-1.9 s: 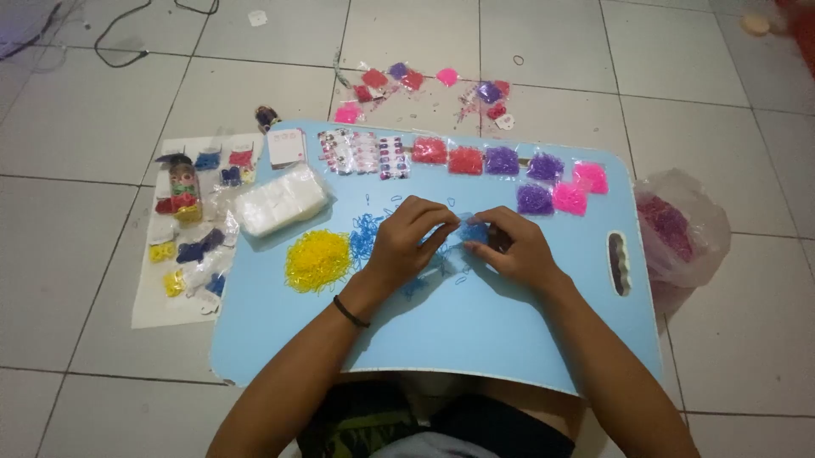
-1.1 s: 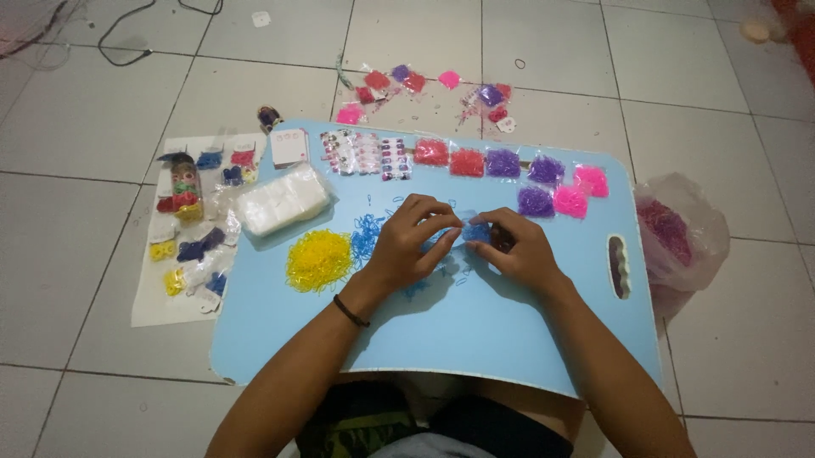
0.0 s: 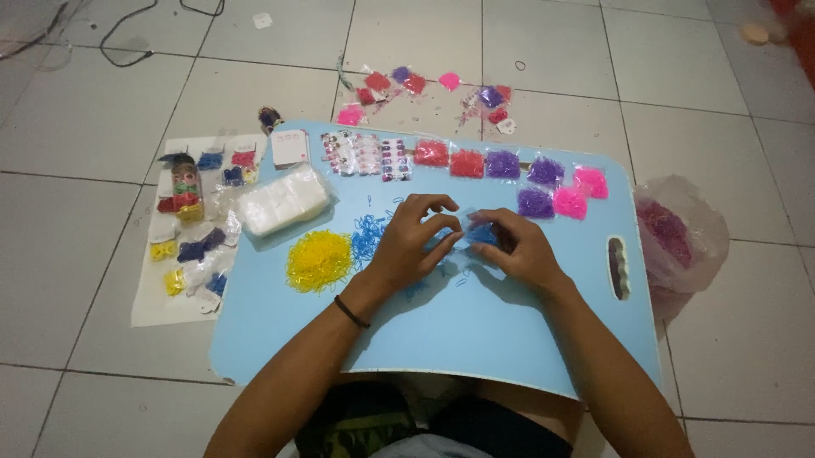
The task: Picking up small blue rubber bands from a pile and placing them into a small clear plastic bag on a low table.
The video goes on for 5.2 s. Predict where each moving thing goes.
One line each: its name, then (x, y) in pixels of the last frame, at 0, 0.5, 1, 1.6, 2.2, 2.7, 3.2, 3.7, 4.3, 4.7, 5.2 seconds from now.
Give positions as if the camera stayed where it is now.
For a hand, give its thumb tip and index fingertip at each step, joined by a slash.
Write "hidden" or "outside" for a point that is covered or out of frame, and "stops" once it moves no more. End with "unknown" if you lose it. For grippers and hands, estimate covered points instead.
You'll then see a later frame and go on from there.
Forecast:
small clear plastic bag of blue rubber bands: (480, 233) (477, 232) (485, 240) (486, 237) (481, 235) (471, 242) (468, 238) (464, 238) (465, 244) (461, 240) (470, 242)
left hand: (457, 233)/(463, 224) (465, 239)/(467, 228) (466, 243)/(465, 235) (465, 246)/(461, 239) (470, 251)/(459, 218) (469, 255)/(467, 236) (469, 252)/(466, 239) (464, 255)/(465, 234) (467, 257)/(468, 239) (462, 249)/(460, 239) (462, 257)/(461, 238)
right hand: (474, 246)/(472, 220) (479, 239)/(467, 227) (496, 248)/(476, 238) (494, 241)/(482, 235) (490, 243)/(485, 227) (484, 252)/(480, 239) (485, 251)/(481, 243) (481, 255)/(478, 241) (484, 254)/(477, 244) (481, 257)/(474, 238) (485, 248)/(478, 237)

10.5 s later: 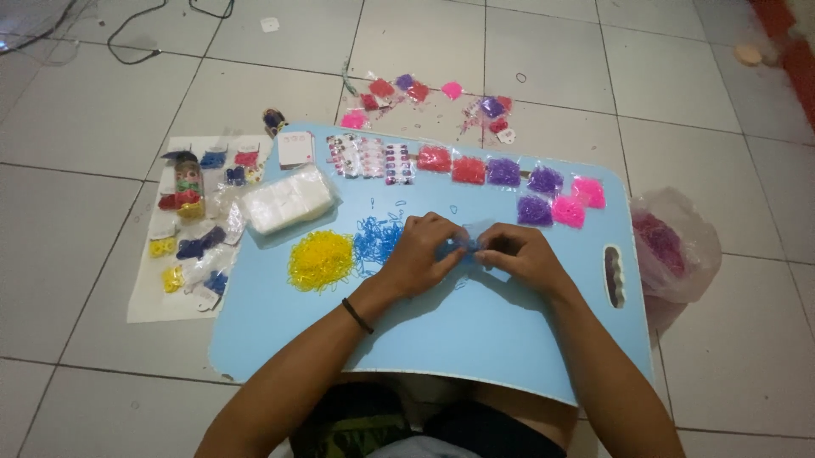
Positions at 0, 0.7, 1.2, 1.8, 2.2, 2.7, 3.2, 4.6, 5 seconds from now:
small clear plastic bag of blue rubber bands: (469, 242) (472, 241) (479, 242) (478, 247) (478, 245) (471, 241) (472, 237) (449, 214) (446, 207)
left hand: (466, 252)/(467, 244) (471, 248)/(471, 233) (469, 254)/(469, 242) (464, 252)/(468, 237) (466, 251)/(469, 238) (462, 246)/(465, 235) (460, 244)/(467, 228) (440, 206)/(442, 204) (448, 214)/(445, 210)
right hand: (481, 256)/(478, 248) (488, 250)/(486, 245) (492, 242)/(491, 238) (520, 218)/(523, 197) (497, 230)/(495, 224) (490, 235)/(485, 235) (492, 224)/(483, 225) (464, 217)/(459, 214) (457, 218)/(456, 207)

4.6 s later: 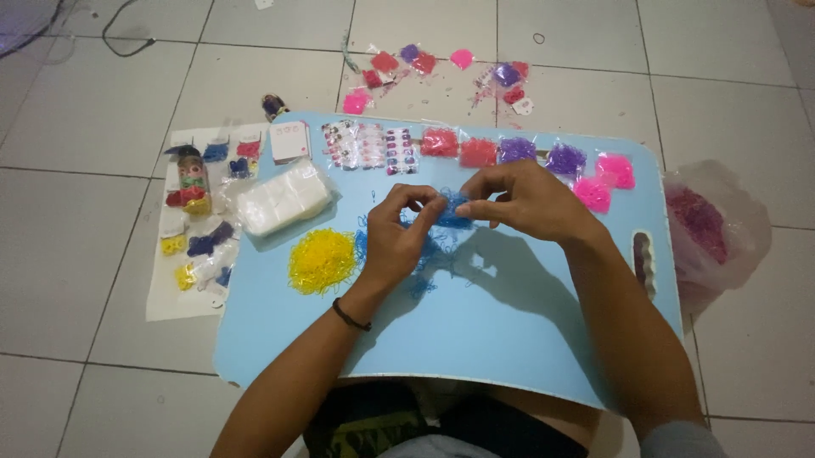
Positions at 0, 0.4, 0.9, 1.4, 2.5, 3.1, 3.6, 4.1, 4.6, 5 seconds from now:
small clear plastic bag of blue rubber bands: (451, 209) (447, 201) (446, 193) (446, 190) (445, 202) (490, 216) (521, 248) (518, 252) stops
left hand: (439, 201)/(442, 198) (449, 210)/(446, 204) (443, 203)/(439, 190) (441, 201)/(443, 193) (441, 210)/(447, 203) (460, 220)/(465, 203) (428, 243)/(427, 231) (432, 241)/(439, 240) (445, 242)/(453, 237) (472, 240)/(480, 236)
right hand: (468, 210)/(463, 207) (459, 213)/(459, 198) (459, 205)/(457, 197) (462, 201)/(455, 193) (461, 214)/(453, 192) (471, 218)/(459, 194) (491, 256)/(502, 241) (490, 258)/(499, 250) (483, 260)/(494, 251) (482, 260)/(494, 249)

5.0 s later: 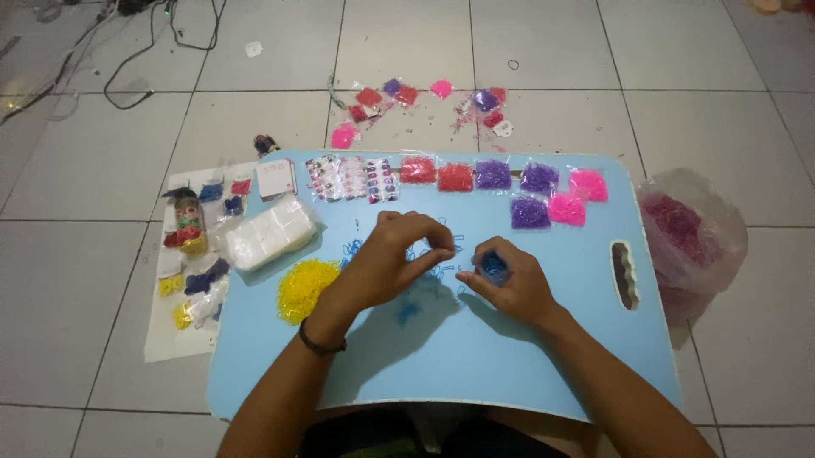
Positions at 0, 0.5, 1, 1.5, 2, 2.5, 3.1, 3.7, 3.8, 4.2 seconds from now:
small clear plastic bag of blue rubber bands: (493, 266) (494, 274) (498, 261) (503, 307) (481, 259) (475, 257) (484, 291) (485, 303) (488, 304) (492, 304)
left hand: (447, 256)/(454, 252) (476, 266)/(493, 260) (481, 250)/(489, 232) (489, 333)/(487, 292) (468, 274)/(469, 264) (468, 274)/(468, 261) (478, 299)/(485, 280) (479, 309)/(488, 283) stops
right hand: (463, 274)/(475, 263) (460, 276)/(475, 271) (463, 275)/(481, 262) (471, 330)/(470, 311) (479, 281)/(481, 274) (486, 274)/(479, 272) (530, 279)/(508, 269) (520, 303)/(492, 289) (522, 300)/(499, 294) (514, 299)/(495, 294)

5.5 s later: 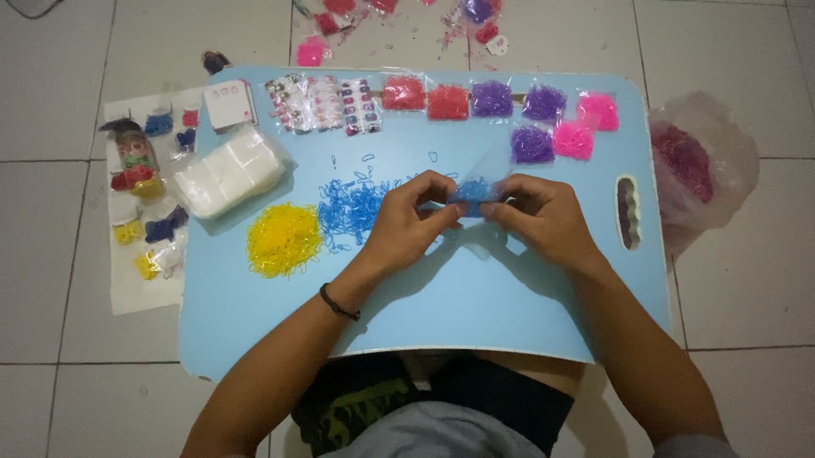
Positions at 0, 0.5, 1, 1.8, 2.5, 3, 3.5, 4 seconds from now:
small clear plastic bag of blue rubber bands: (475, 196) (484, 203) (500, 219) (508, 199) (506, 200) (507, 199) (511, 207) (509, 205)
left hand: (458, 210)/(463, 197) (465, 214)/(470, 196) (477, 220)/(478, 179) (414, 200)/(421, 193) (422, 190)/(427, 183) (479, 186)/(488, 180) (495, 184)/(518, 186) (514, 180)/(527, 172)
right hand: (486, 212)/(488, 206) (496, 233)/(492, 206) (499, 241)/(485, 204) (484, 214)/(485, 175) (482, 213)/(482, 176) (480, 214)/(485, 178) (474, 209)/(494, 201) (479, 213)/(495, 203)

